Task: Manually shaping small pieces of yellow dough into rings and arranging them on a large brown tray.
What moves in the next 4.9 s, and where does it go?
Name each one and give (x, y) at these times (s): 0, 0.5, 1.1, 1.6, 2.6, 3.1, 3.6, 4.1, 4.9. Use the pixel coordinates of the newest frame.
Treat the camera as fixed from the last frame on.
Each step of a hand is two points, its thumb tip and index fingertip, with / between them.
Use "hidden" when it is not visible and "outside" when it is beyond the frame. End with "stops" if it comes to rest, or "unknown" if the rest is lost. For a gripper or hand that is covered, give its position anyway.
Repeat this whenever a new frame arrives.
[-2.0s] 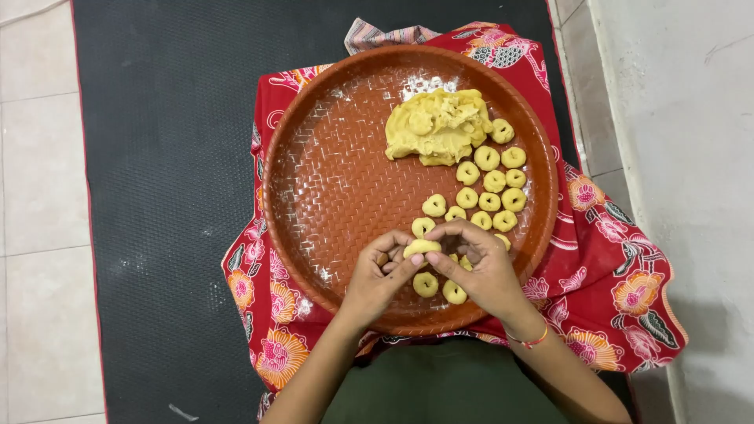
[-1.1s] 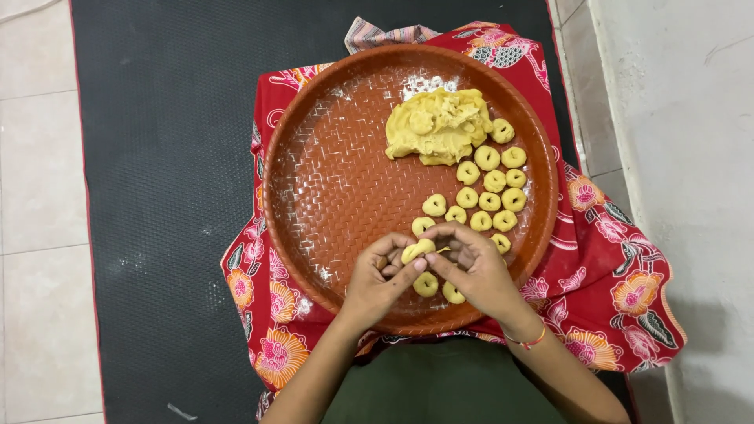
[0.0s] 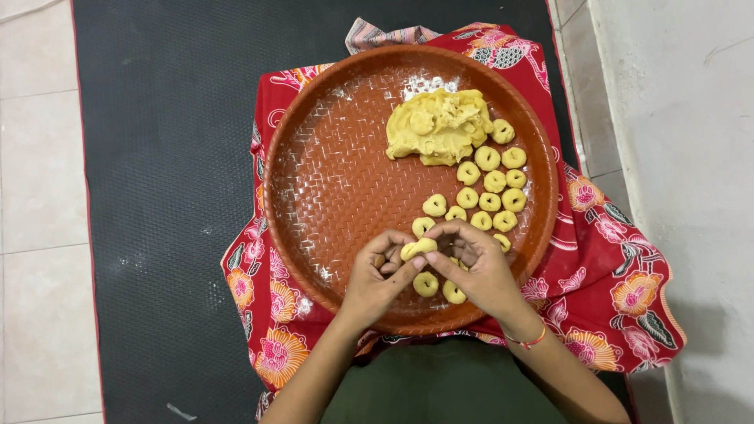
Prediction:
yellow dough ring: (418, 249) (417, 250) (420, 248) (418, 249) (419, 253) (416, 258) (418, 249) (415, 251) (389, 252)
left hand: (425, 263)/(419, 247) (421, 261)/(420, 251) (425, 258)/(425, 250) (421, 258)/(422, 254) (404, 250)/(414, 256) (409, 248)/(414, 257) (422, 264)/(414, 251) (418, 262)/(417, 255) (387, 257)/(400, 252)
right hand: (426, 259)/(425, 236) (426, 263)/(424, 229) (425, 253)/(421, 238) (426, 255)/(417, 233) (426, 255)/(420, 243) (420, 265)/(410, 244) (429, 249)/(425, 235) (424, 256)/(415, 236) (511, 125)/(518, 71)

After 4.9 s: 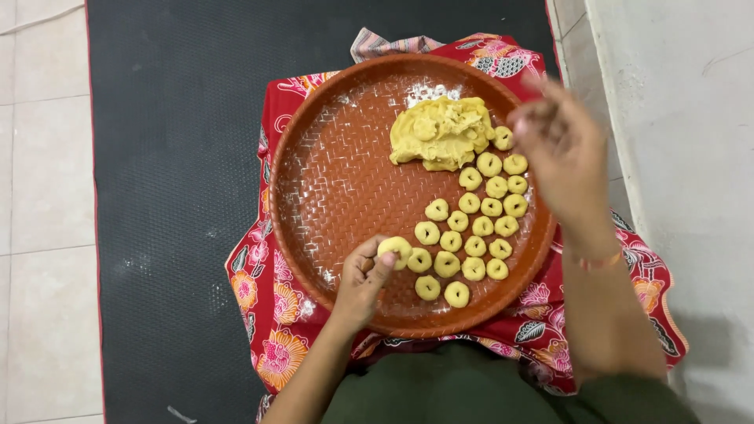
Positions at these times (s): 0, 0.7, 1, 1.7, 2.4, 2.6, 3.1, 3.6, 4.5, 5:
yellow dough ring: (395, 251) (395, 248) (395, 247) (416, 253) (429, 262) (432, 260) (425, 260) (423, 263) (425, 244) (424, 248)
left hand: (393, 256)/(406, 252) (395, 255)/(401, 248) (398, 253)/(402, 247) (419, 268)/(418, 254) (435, 276)/(438, 274) (421, 261)/(439, 264) (426, 264)/(431, 266) (411, 253)/(428, 264) (422, 253)/(417, 244) (423, 258)/(419, 249)
right hand: (518, 127)/(526, 75) (513, 115)/(526, 72) (610, 184)/(622, 209) (433, 244)/(416, 222) (440, 257)/(433, 250) (443, 256)/(436, 249) (438, 258)/(426, 243) (434, 259)/(422, 245) (435, 248)/(431, 231) (423, 246)/(419, 228)

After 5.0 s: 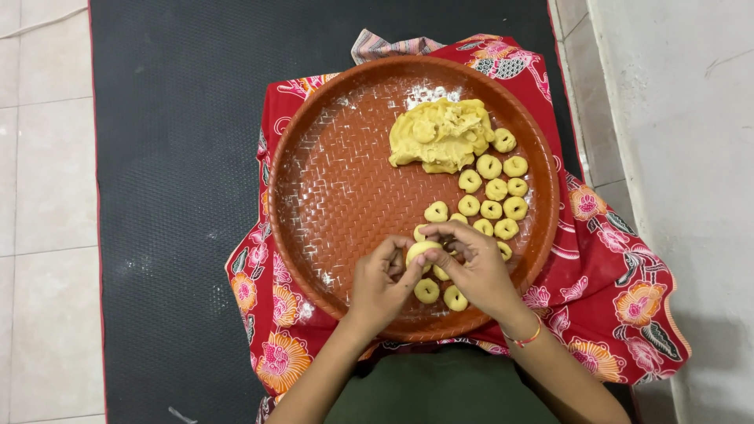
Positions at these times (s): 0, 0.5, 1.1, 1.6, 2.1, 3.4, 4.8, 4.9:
left hand: (422, 262)/(418, 253) (432, 270)/(423, 257) (422, 265)/(428, 255) (415, 264)/(431, 269) (419, 264)/(423, 268) (416, 258)/(417, 247) (415, 260)/(412, 251) (415, 260)/(412, 251)
right hand: (421, 250)/(418, 232) (428, 250)/(425, 249) (424, 252)/(419, 249) (428, 251)/(421, 248) (425, 256)/(420, 250) (424, 251)/(424, 240) stops

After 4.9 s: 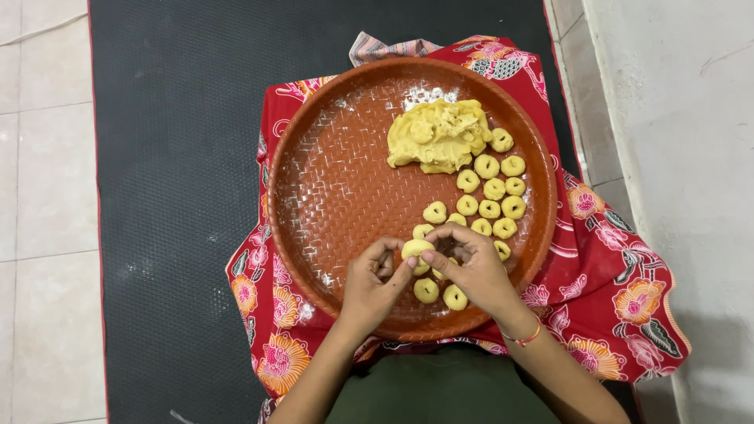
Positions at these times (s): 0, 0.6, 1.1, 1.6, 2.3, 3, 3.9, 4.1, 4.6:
yellow dough ring: (417, 250) (418, 250) (418, 251) (415, 246) (461, 182) (442, 194) stops
left hand: (413, 261)/(410, 252) (415, 262)/(412, 253) (415, 263)/(409, 249) (417, 256)/(413, 246) (431, 232)/(428, 195) (423, 242)/(424, 210) (446, 184)/(428, 131) (450, 168)/(434, 99) (444, 151)/(436, 102)
right hand: (423, 257)/(423, 244) (422, 257)/(422, 245) (422, 256)/(421, 244) (424, 251)/(416, 237) (464, 183)/(462, 168) (445, 189)/(443, 185) (447, 131)/(444, 120) (462, 133)/(446, 120) (464, 149)/(448, 142)

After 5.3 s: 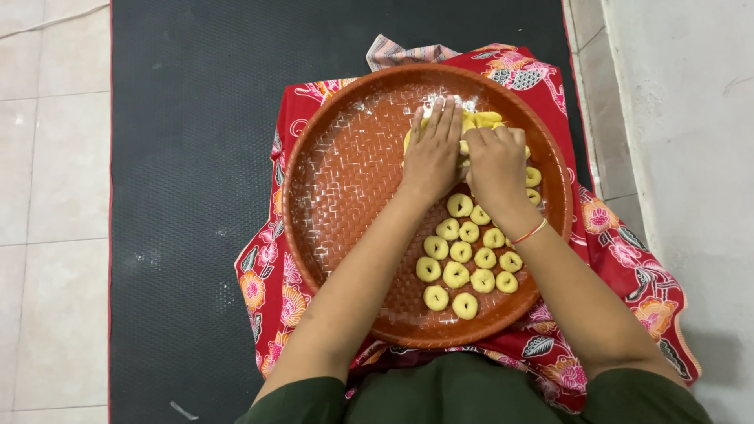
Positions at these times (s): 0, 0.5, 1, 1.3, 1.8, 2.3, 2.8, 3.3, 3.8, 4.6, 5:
small piece of yellow dough: hidden (471, 156) (440, 219) (519, 157) (489, 147) (492, 158) (483, 204) (526, 207) (516, 218) (500, 236) (483, 235)
left hand: (463, 155)/(458, 106) (461, 151)/(456, 107) (480, 166)/(455, 106) (485, 164)/(455, 105) (490, 167)/(481, 99) (485, 161)/(491, 106) (489, 159)/(492, 107) (477, 207)/(486, 157) (420, 268)/(409, 262) (407, 259)/(397, 261) (404, 262)/(395, 264)
right hand: (477, 154)/(468, 140) (483, 162)/(468, 158) (453, 230)/(435, 221) (491, 149)/(499, 157) (484, 153)/(487, 135) (489, 161)/(490, 158) (469, 203)/(468, 202) (511, 196)/(510, 188) (546, 189)/(526, 235) (508, 205)/(495, 215) (526, 200)/(514, 248)

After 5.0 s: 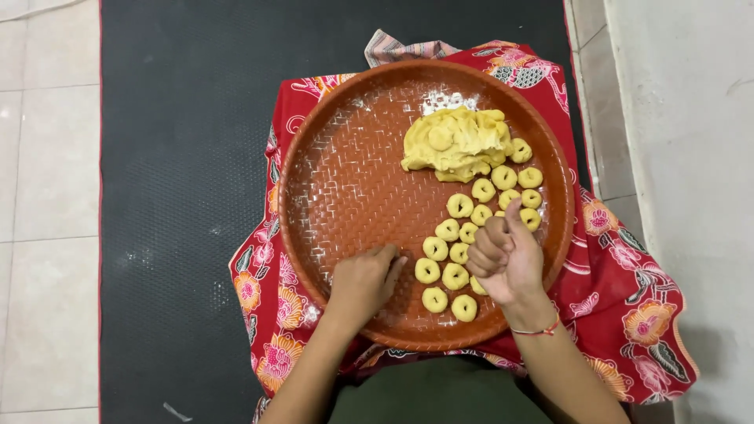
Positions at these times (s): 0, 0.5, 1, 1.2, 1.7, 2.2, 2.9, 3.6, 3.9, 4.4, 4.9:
small piece of yellow dough: (481, 234) (460, 232) (418, 266) (416, 269) (418, 282) (425, 290) (407, 301) (394, 280) (403, 274) (405, 282) (412, 312)
left hand: (401, 261)/(392, 263) (406, 259)/(393, 260) (423, 270)/(419, 262) (424, 276)/(417, 270) (425, 292)/(423, 298) (426, 297)/(423, 308) (401, 304)/(422, 308) (403, 279)/(407, 292) (409, 278)/(411, 278) (415, 284)/(417, 285) (411, 326)/(398, 333)
right hand: (525, 199)/(513, 249) (457, 233)/(447, 215) (427, 278)/(415, 252) (427, 274)/(413, 254) (423, 281)/(420, 270) (436, 279)/(431, 289) (460, 271)/(467, 271) (477, 154)/(468, 132) (420, 253)/(402, 220) (422, 284)/(410, 272) (438, 306)/(447, 295)

